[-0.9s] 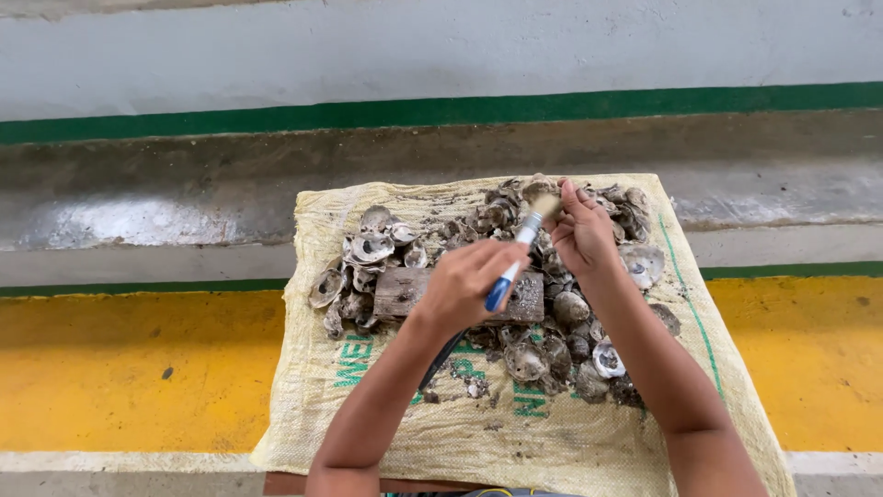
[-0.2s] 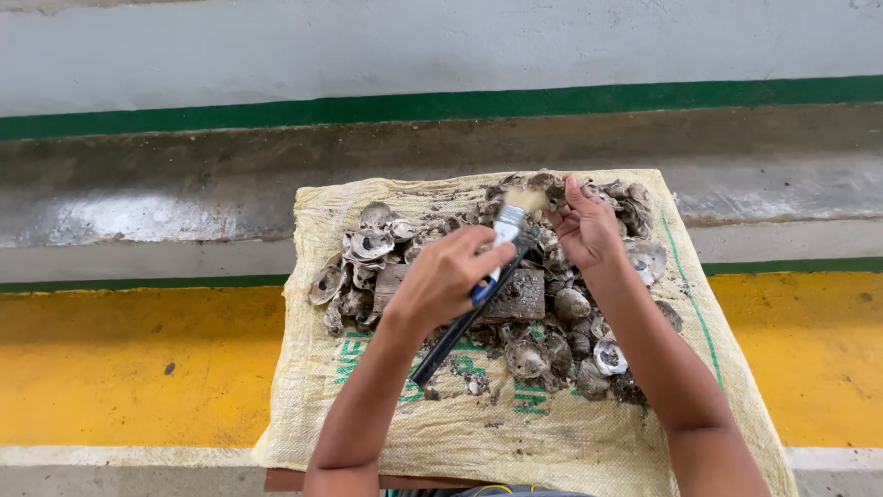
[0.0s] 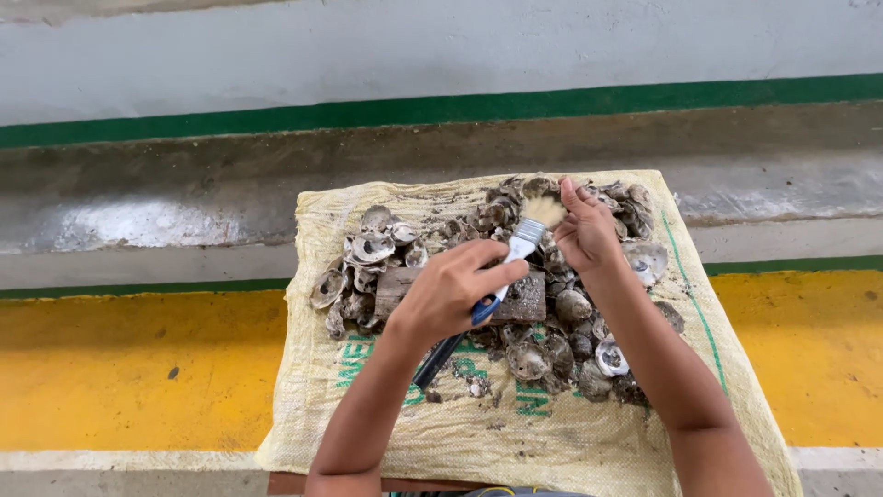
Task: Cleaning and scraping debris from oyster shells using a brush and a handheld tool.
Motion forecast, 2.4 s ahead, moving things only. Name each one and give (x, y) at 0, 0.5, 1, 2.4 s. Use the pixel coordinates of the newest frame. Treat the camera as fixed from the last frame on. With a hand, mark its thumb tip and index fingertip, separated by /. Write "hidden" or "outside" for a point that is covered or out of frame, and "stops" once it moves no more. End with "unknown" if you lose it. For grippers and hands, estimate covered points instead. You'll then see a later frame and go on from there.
paintbrush with blue and white handle: (515, 254) (482, 230) (514, 244) (509, 239)
left hand: (500, 265)/(524, 260) (487, 254)/(504, 241) (512, 256)/(514, 245) (513, 256)/(511, 244)
right hand: (568, 184)/(561, 189) (565, 184)/(558, 188) (560, 190)/(554, 184) (546, 199)/(550, 188)

